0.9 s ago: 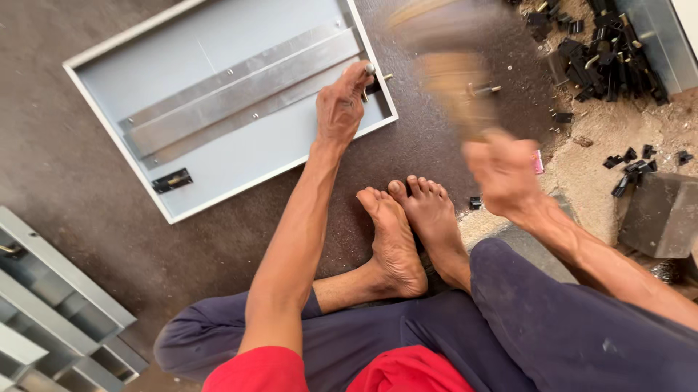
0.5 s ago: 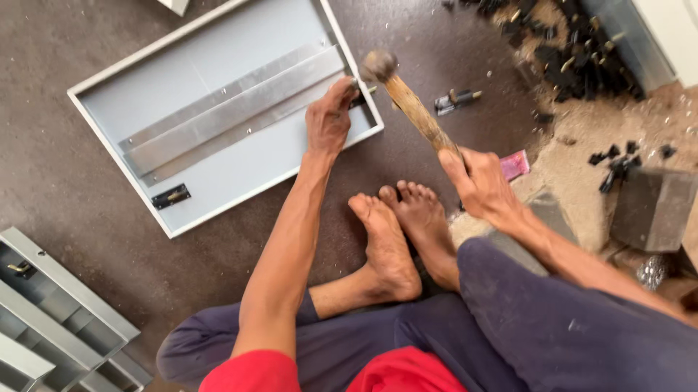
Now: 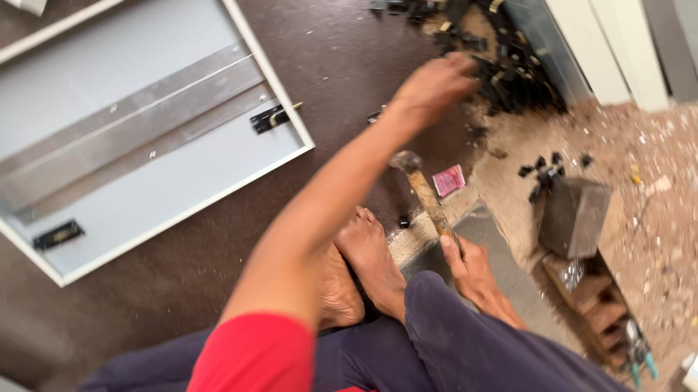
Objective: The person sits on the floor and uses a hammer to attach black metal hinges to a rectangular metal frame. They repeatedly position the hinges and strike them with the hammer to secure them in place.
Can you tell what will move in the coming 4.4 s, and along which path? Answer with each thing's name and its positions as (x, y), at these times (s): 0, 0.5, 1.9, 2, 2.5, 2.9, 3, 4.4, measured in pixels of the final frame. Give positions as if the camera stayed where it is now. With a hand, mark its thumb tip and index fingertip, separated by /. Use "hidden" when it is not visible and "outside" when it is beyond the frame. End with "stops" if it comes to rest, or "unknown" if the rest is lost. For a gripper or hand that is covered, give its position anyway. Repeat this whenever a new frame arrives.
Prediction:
wooden-handled ball-peen hammer: (429, 204) (433, 165) (395, 174) (426, 193) (454, 225) (454, 225) (454, 225) (402, 153)
rectangular gray metal frame panel: (129, 133) (129, 133) (129, 133) (129, 133) (185, 131) (186, 137) (187, 132) (176, 119)
thin silver metal punch: (382, 106) (462, 104) stops
short thick cylindrical steel punch: (366, 97) (275, 84) (288, 84) (337, 122) (473, 181) stops
left hand: (450, 96)/(462, 86) (296, 91)/(298, 70) (288, 104)/(284, 79) (304, 127)/(294, 103) (350, 166)/(308, 111) (351, 172)/(311, 119) (349, 174)/(309, 122) (301, 147)/(290, 140)
right hand: (448, 238)/(452, 253) (455, 218)/(457, 240) (415, 217)/(427, 226) (443, 235)/(464, 243) (512, 124)/(517, 122) (502, 138)/(498, 136) (485, 154)/(481, 151) (424, 215)/(427, 201)

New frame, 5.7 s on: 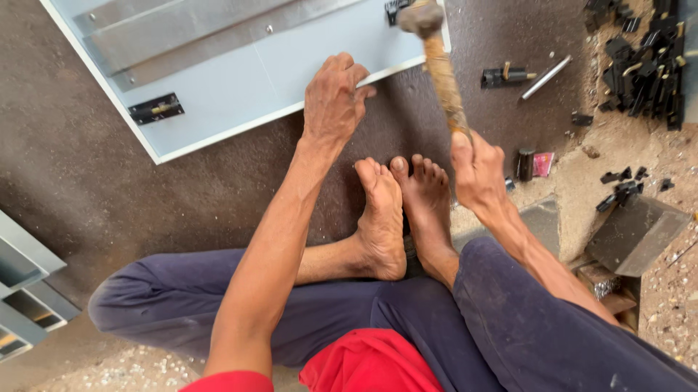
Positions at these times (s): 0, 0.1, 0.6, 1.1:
wooden-handled ball-peen hammer: (444, 85) (463, 82) (456, 84) (454, 94)

